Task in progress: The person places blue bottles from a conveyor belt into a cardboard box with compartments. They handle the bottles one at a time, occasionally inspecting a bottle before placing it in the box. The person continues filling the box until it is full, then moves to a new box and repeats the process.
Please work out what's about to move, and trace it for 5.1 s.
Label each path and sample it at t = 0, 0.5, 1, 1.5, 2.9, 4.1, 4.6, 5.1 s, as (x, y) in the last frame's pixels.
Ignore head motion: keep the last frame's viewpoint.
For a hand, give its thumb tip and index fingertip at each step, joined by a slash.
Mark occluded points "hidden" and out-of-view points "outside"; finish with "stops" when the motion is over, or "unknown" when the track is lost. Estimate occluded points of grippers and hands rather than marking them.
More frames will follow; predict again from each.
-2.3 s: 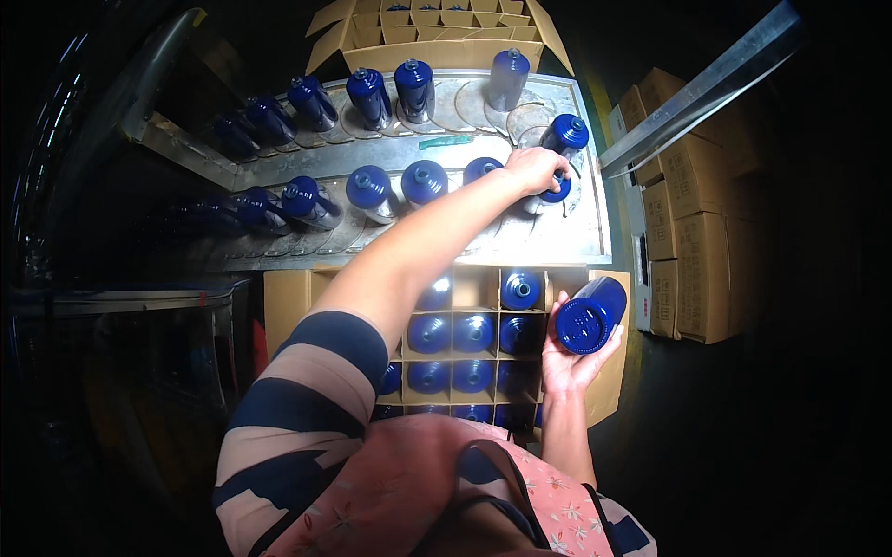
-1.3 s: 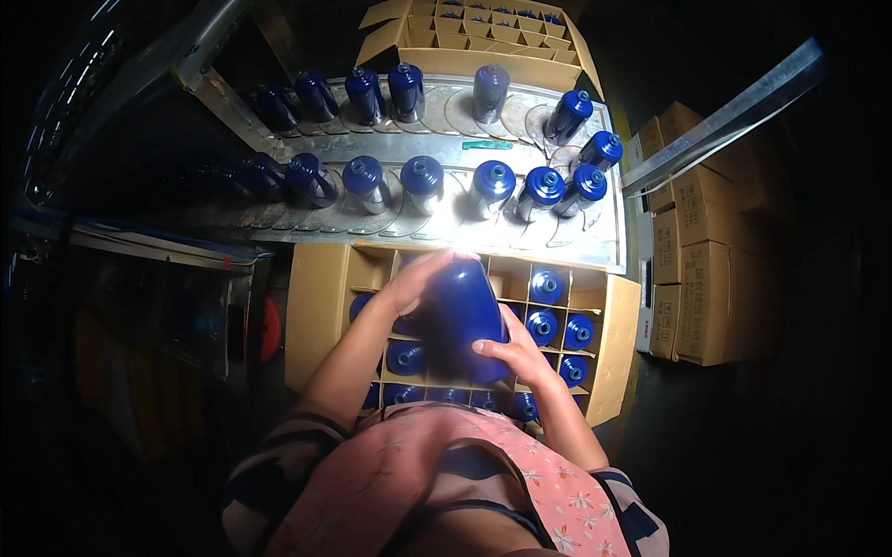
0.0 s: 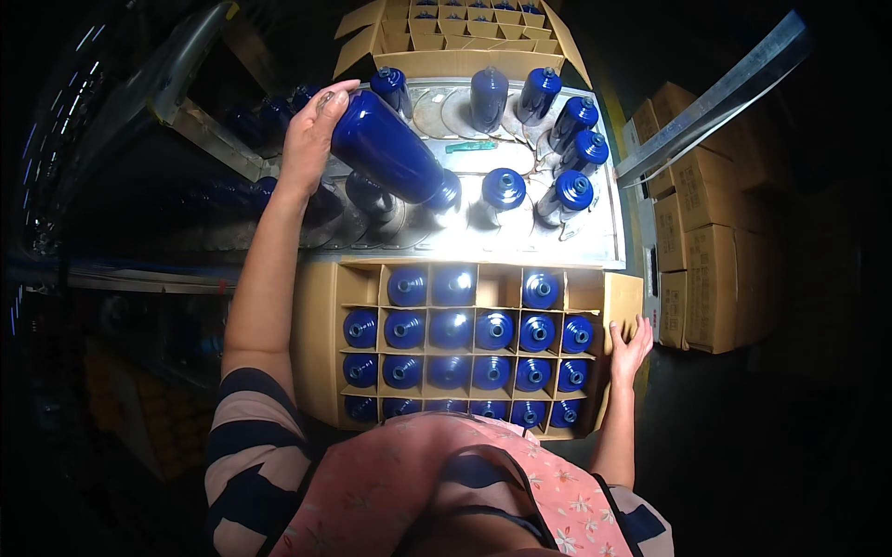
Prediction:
blue bottle: (386, 145) (410, 93) (381, 103) (381, 103) hidden hidden hidden hidden
left hand: (345, 100)/(362, 91) (412, 67)/(395, 64) (351, 145)/(355, 138) (406, 397)/(408, 391) (427, 425)/(427, 426) (502, 435)/(507, 428) (608, 409)/(609, 389) (621, 375)/(616, 363)
right hand: (610, 325)/(635, 315) (598, 323)/(605, 318) (609, 342)/(613, 342) (609, 346)/(612, 343) (600, 342)/(599, 344) (581, 404)/(576, 385) (672, 411)/(656, 410) (706, 345)/(693, 348)

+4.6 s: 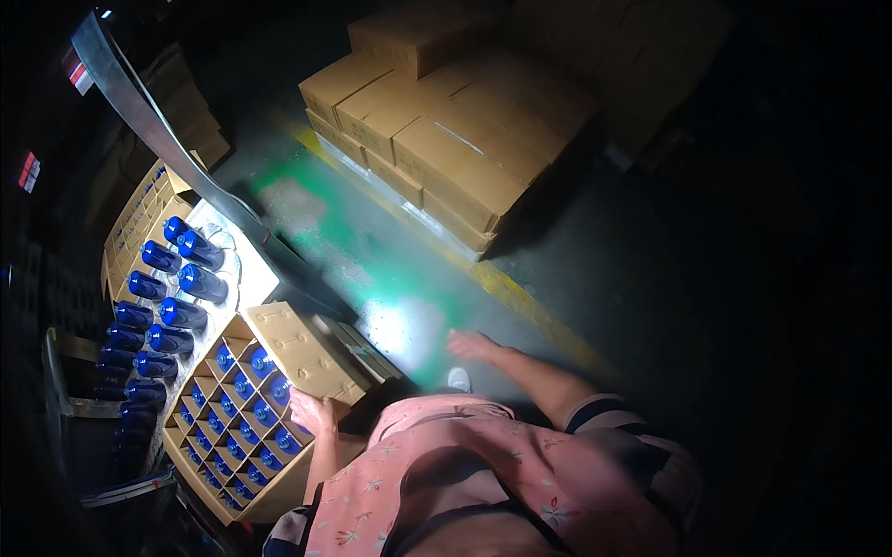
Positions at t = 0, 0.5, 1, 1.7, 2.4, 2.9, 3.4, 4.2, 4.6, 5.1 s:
partly filled cardboard box with dividers: (139, 223) (139, 223) (139, 223) (139, 223) (139, 223) (139, 223) (139, 223) (139, 223) (151, 195) (151, 197)
left hand: (325, 398)/(292, 386) (308, 364)/(292, 360) (292, 150)/(298, 164) (246, 86)/(256, 89) (191, 75)/(198, 76) (161, 128)/(165, 129) (171, 148)/(170, 153) (158, 159)/(160, 159) (162, 141)/(166, 137) (167, 138)/(172, 139)
right hand: (448, 331)/(444, 340) (450, 229)/(451, 243) (416, 116)/(415, 127) (312, 82)/(312, 85) (227, 69)/(228, 71) (181, 100)/(181, 102) (138, 115)/(138, 116) (128, 140)/(125, 141) (115, 172)/(116, 182) (116, 193)/(121, 201)

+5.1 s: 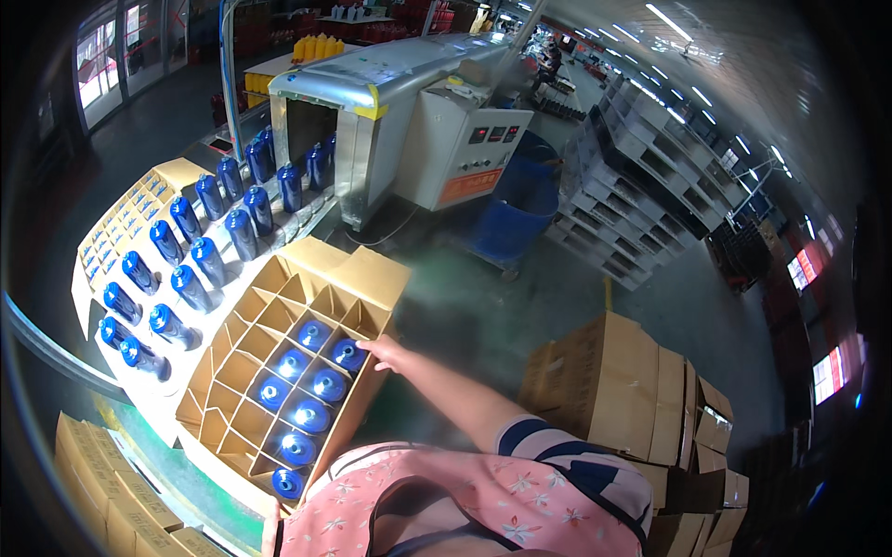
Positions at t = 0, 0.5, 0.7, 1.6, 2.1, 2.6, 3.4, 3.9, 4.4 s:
left hand: (252, 476)/(276, 484) (247, 466)/(255, 473) (248, 470)/(253, 478) (245, 474)/(252, 481) (247, 471)/(254, 478) (245, 471)/(252, 478) (225, 453)/(227, 460) stops
right hand: (355, 343)/(365, 341) (384, 324)/(402, 302) (367, 306)/(383, 278) (353, 299)/(363, 298) (358, 299)/(367, 296) (359, 301)/(369, 298) (345, 292)/(349, 286) (343, 291)/(350, 285) (338, 292)/(345, 286)

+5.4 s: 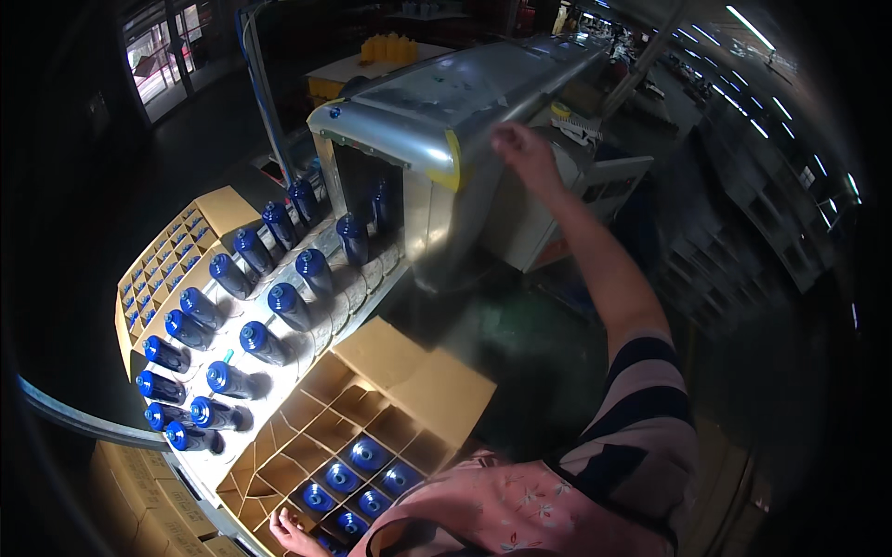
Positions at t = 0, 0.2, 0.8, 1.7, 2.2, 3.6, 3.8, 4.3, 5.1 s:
left hand: (288, 514)/(279, 509) (347, 454)/(343, 451) (397, 436)/(385, 438) (392, 429)/(384, 429) (387, 431)/(379, 432) (393, 438)/(386, 440) (392, 433)/(383, 434) stops
right hand: (497, 146)/(495, 130) (494, 70)/(496, 60) (470, 76)/(476, 74) (457, 75)/(460, 75) (457, 76)/(455, 75) (453, 61)/(456, 63) (445, 43)/(451, 47) (447, 72)/(453, 71) (443, 58)/(439, 54)

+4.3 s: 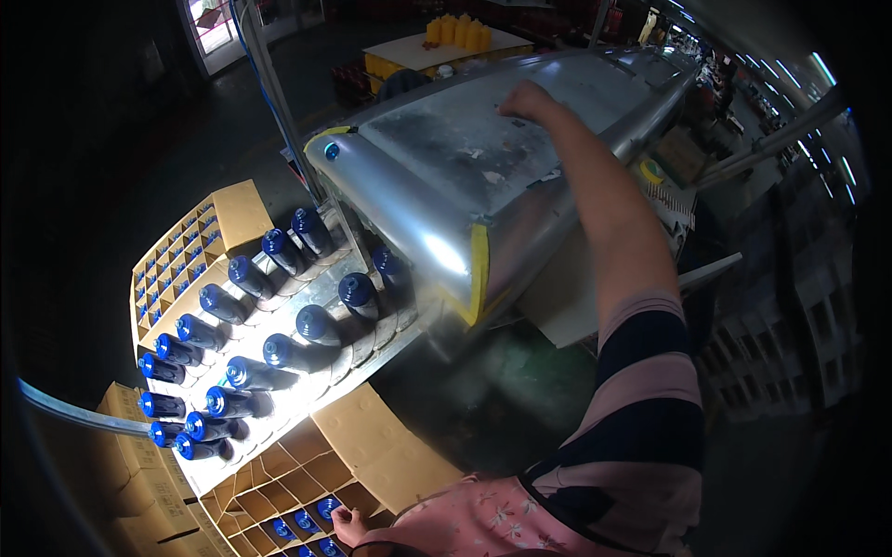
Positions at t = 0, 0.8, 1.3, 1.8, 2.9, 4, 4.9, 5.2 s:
small green glass shards: hidden hidden hidden hidden (579, 113) (546, 171) (544, 166) (539, 162)
left hand: (355, 508)/(348, 509) (352, 506)/(347, 508) (349, 506)/(339, 502) (355, 487)/(345, 484) (350, 501)/(344, 501) (352, 510)/(347, 510) stops
right hand: (500, 110)/(510, 108) (494, 92)/(489, 83) (515, 121)/(521, 121) (519, 125)/(521, 122) (568, 97)/(561, 102) (539, 190)/(536, 181) (540, 187)/(534, 180) (534, 178)/(533, 170)

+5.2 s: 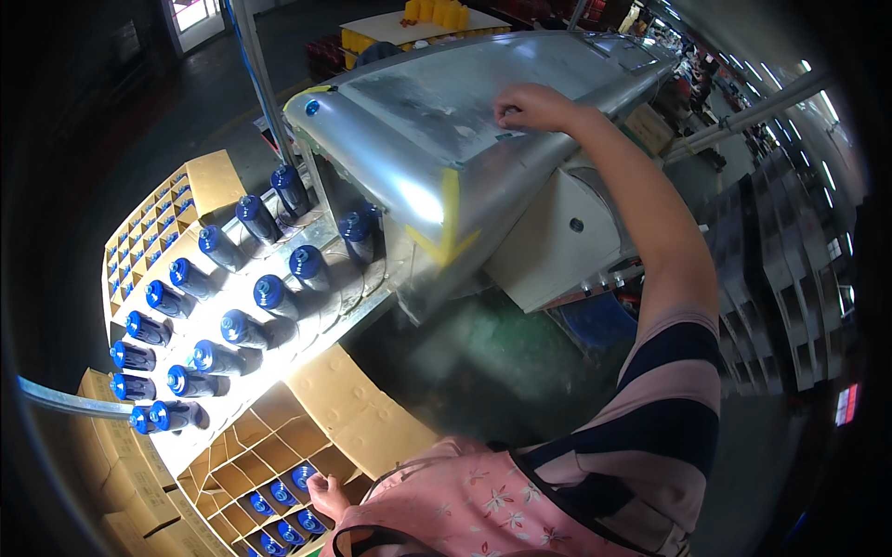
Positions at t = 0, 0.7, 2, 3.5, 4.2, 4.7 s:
small green glass shards: (510, 111) (507, 113) (495, 112) (477, 101) (640, 161) (611, 134)
right hand: (506, 128)/(505, 121) (505, 129)/(499, 124) (495, 129)/(499, 123) (467, 85)/(465, 86) (660, 144)/(649, 139) (650, 107)/(623, 120)

